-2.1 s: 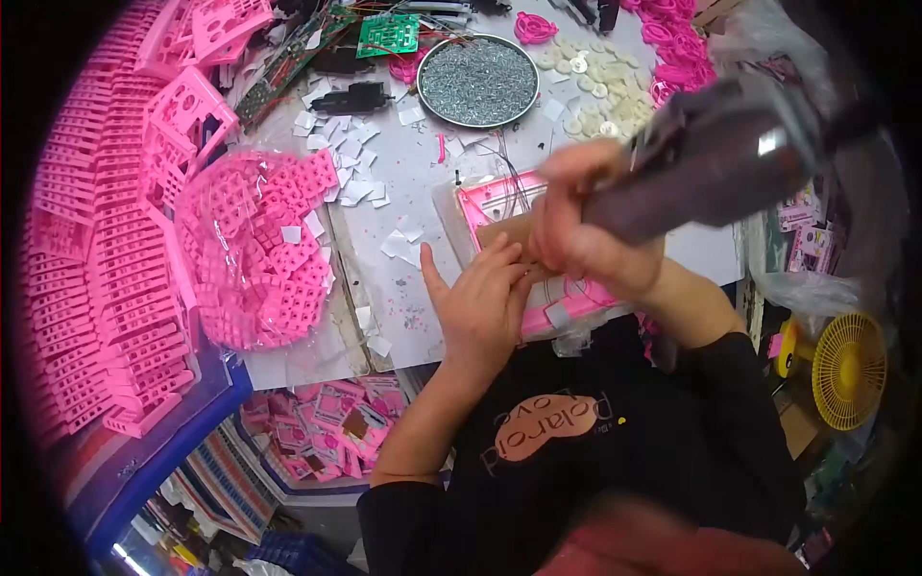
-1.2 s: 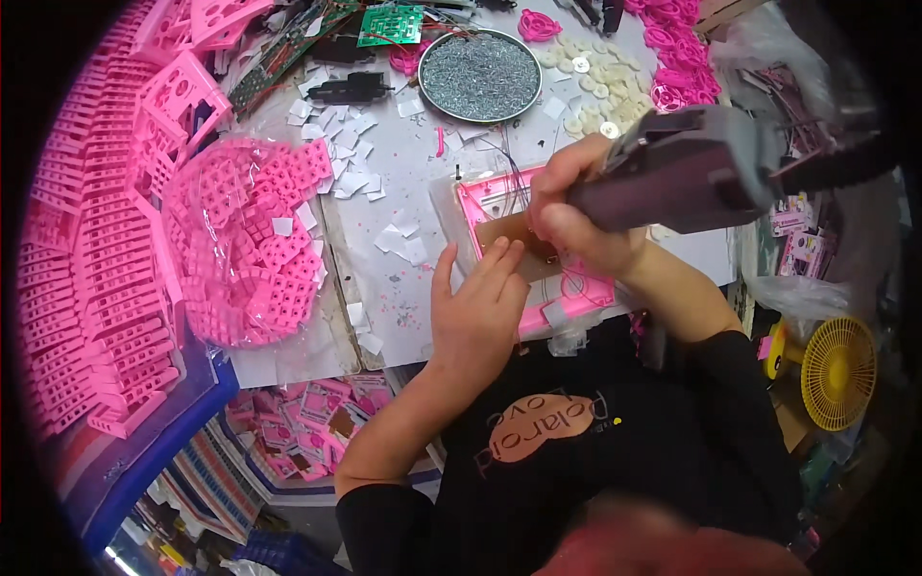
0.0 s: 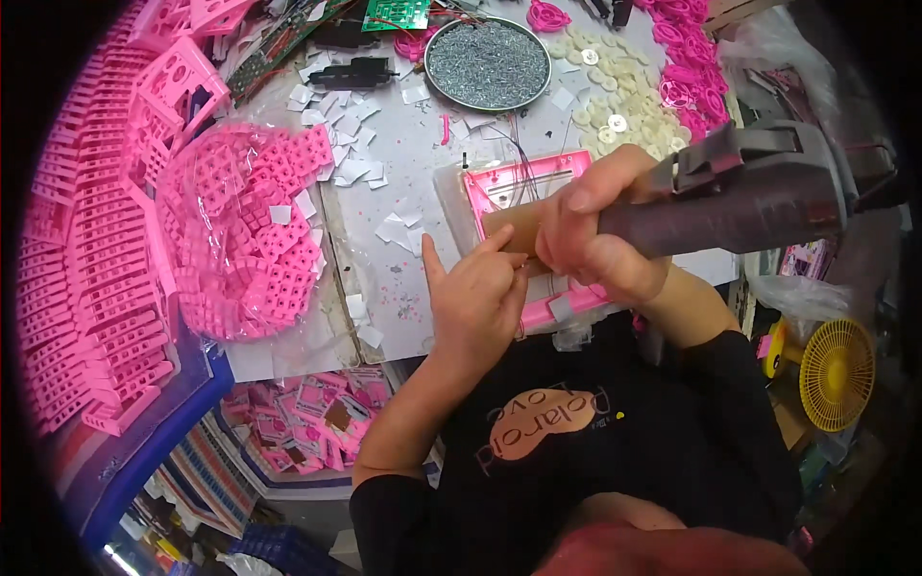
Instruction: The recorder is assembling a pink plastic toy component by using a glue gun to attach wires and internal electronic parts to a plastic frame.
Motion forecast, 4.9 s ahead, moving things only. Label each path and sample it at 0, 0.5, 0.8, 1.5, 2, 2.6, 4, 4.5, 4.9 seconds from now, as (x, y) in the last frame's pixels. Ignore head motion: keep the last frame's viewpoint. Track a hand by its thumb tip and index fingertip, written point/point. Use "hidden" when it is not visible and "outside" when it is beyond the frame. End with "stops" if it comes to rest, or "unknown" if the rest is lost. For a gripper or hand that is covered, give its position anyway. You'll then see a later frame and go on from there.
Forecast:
dark electric screwdriver: (720, 204) (708, 220) (694, 187) (740, 225) (699, 228) (654, 262) (602, 198) (733, 54) hidden
left hand: (519, 275)/(513, 279) (526, 278)/(521, 265) (524, 275)/(519, 269) (529, 264)/(527, 255) (475, 81)/(469, 75) (486, 62)/(476, 62) (532, 327)/(501, 310) (546, 307)/(548, 279) (504, 260)/(503, 256)
right hand: (580, 256)/(574, 191) (552, 259)/(558, 202) (549, 216)/(565, 177) (607, 297)/(594, 214) (569, 292)/(563, 227) (528, 304)/(526, 283) (467, 268)/(477, 232) (613, 116)/(600, 8) (541, 254)/(530, 231)

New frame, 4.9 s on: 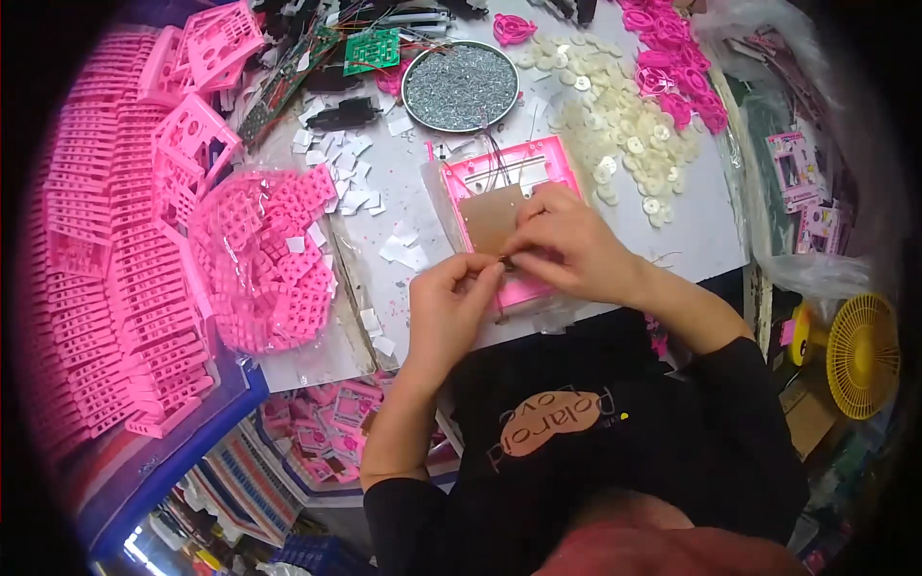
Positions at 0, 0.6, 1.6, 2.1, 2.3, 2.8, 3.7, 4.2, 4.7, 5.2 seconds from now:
small white backing paper square: hidden hidden hidden hidden hidden hidden hidden (491, 252) (313, 222) (313, 222)
left hand: (494, 269)/(495, 265) (506, 281)/(500, 273) (505, 281)/(502, 273) (506, 277)/(501, 269) (499, 282)/(503, 275) (500, 274)/(501, 272) (497, 272)/(496, 260) (464, 247)/(451, 233) (487, 332)/(473, 307) (488, 286)/(494, 265)
right hand: (526, 260)/(510, 240) (519, 274)/(509, 263) (527, 260)/(521, 252) (523, 264)/(518, 256) (529, 266)/(522, 255) (525, 265)/(518, 255) (529, 292)/(521, 279) (543, 294)/(516, 277) (530, 301)/(507, 269) (540, 296)/(525, 267)

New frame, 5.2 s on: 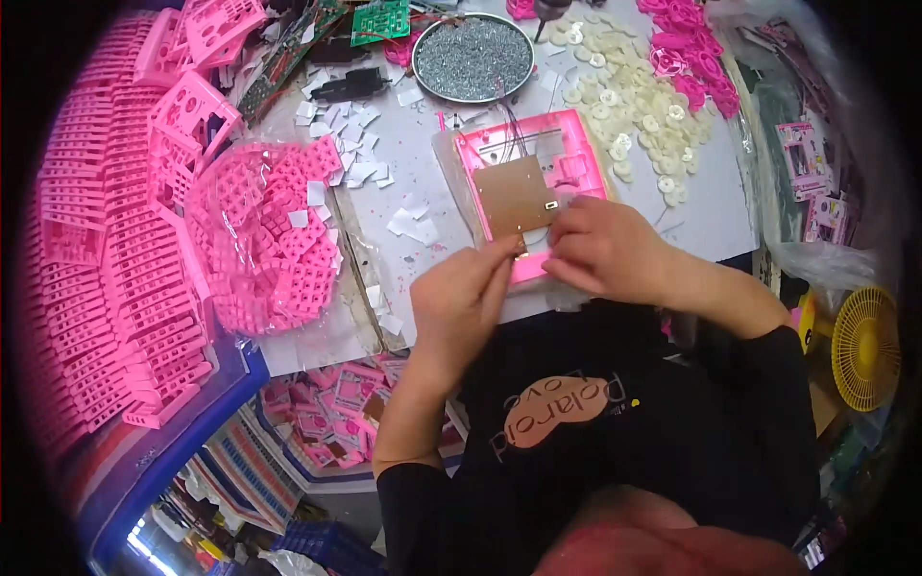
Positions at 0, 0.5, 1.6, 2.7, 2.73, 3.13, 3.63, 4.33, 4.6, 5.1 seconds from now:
left hand: (500, 261)/(507, 239) (511, 247)/(500, 233) (567, 280)/(575, 263) (561, 291)/(597, 253) (561, 291)/(596, 253) (563, 292)/(592, 255) (501, 145)/(491, 126) (493, 143)/(490, 134) (513, 157)/(512, 147) (497, 159)/(492, 156)
right hand: (554, 273)/(539, 242) (575, 238)/(574, 223) (616, 267)/(609, 253) (625, 280)/(610, 254) (625, 276)/(610, 252) (517, 147)/(541, 139) (519, 160)/(521, 147) (521, 118)/(514, 108) (515, 119)/(511, 112) (542, 113)/(539, 100)

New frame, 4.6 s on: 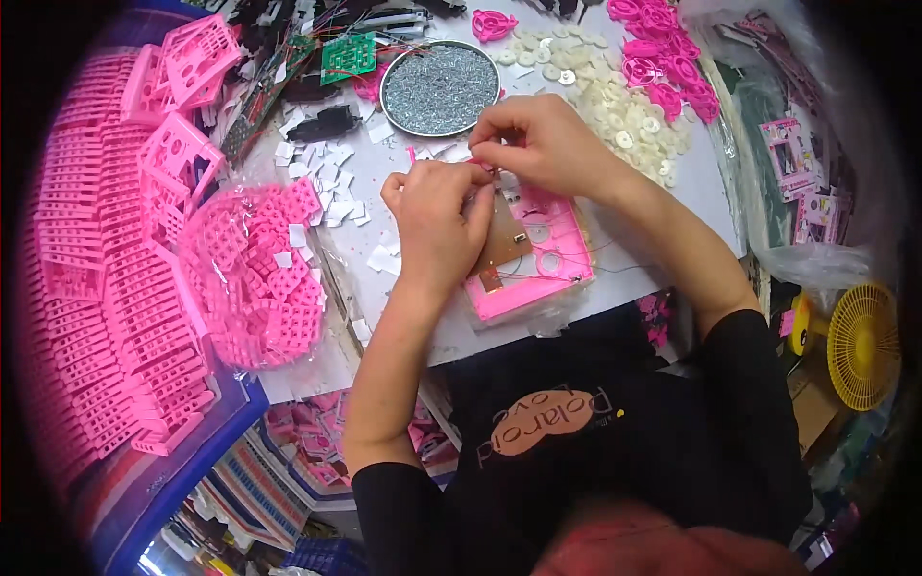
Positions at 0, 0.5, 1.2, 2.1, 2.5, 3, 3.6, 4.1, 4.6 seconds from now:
left hand: (485, 187)/(483, 178) (470, 190)/(464, 188) (470, 195)/(469, 188) (516, 190)/(516, 185) (497, 186)/(489, 183) (501, 183)/(489, 177) stops
right hand: (484, 150)/(480, 142) (512, 140)/(508, 127) (522, 171)/(510, 158) (538, 220)/(546, 210) (538, 218)/(539, 204) (528, 199)/(526, 179) (547, 212)/(539, 202) (546, 219)/(536, 208) (528, 212)/(508, 192)

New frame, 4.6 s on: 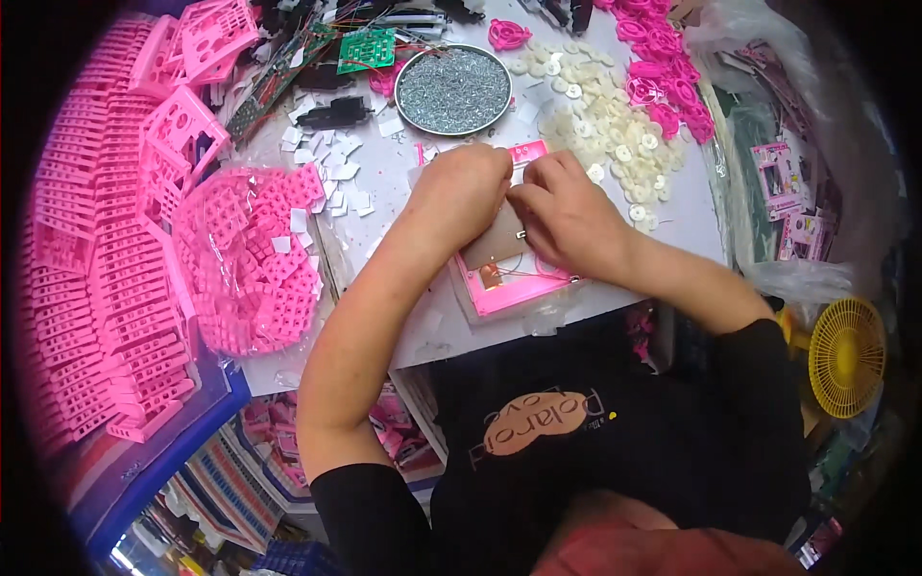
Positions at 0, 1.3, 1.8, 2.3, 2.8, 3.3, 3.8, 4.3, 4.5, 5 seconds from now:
black and grey plastic module: hidden hidden hidden (586, 10) (586, 10) (586, 10) (588, 13) (569, 194) (505, 214) (492, 231)
thin circuit board wires: hidden (464, 201) (464, 201) (471, 196) (507, 189) (503, 191) (504, 202) (476, 194) (474, 190) (488, 206)
left hand: (501, 180)/(497, 174) (475, 273)/(482, 257) (461, 213)/(441, 188) (459, 236)/(460, 208) (491, 211)/(487, 201) (485, 211)/(484, 201) (478, 222)/(478, 215) (466, 213)/(463, 208) (463, 202)/(460, 196) (477, 224)/(487, 212)
right hand: (530, 215)/(513, 193) (577, 234)/(551, 217) (589, 289)/(581, 279) (442, 169)/(442, 156) (514, 204)/(507, 190) (528, 215)/(515, 194) (595, 23)/outside (582, 210)/(568, 163) (524, 242)/(501, 190) (522, 244)/(502, 214)

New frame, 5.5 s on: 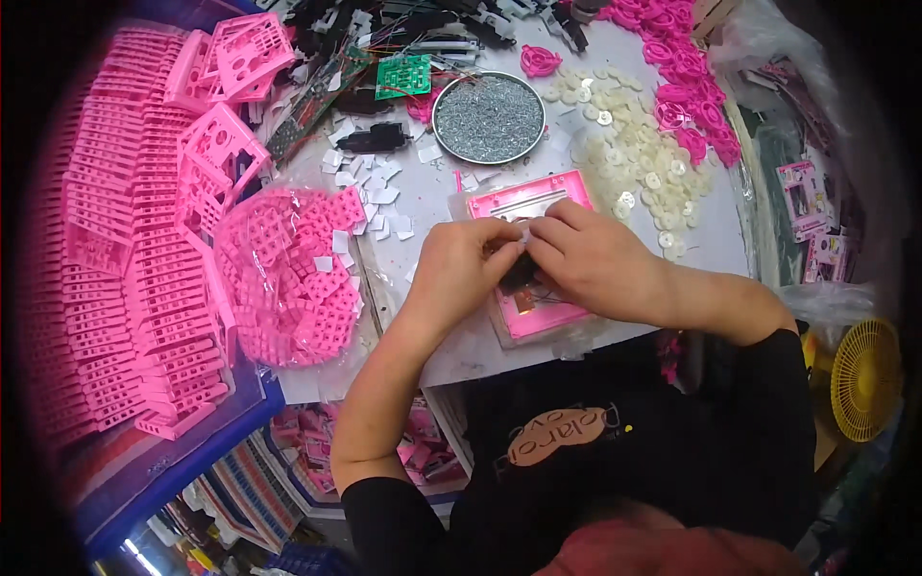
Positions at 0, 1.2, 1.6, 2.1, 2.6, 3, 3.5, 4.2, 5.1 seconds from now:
dark electric screwdriver: (586, 6) (586, 6) (567, 37) (765, 255) (741, 240) (696, 237) (697, 285) outside outside
black and grey plastic module: (520, 271) (543, 250) (543, 250) (543, 250) (524, 262) (517, 265) (515, 265) (522, 237) (534, 200)
thin circuit board wires: (521, 235) (499, 234) (499, 234) (499, 234) (499, 234) (499, 234) (499, 234) hidden hidden
left hand: (514, 245)/(512, 233) (484, 131)/(471, 131) (497, 125)/(485, 132) (535, 275)/(535, 266) (538, 276)/(517, 246) (526, 284)/(509, 247) (531, 283)/(513, 249) (526, 265)/(497, 224) (505, 223)/(493, 204)
right hand: (554, 278)/(537, 248) (654, 112)/(664, 18) (525, 1)/outside (632, 317)/(612, 241) (589, 300)/(573, 241) (541, 275)/(530, 236) (545, 296)/(548, 267) (572, 249)/(540, 215) (560, 209)/(547, 186)

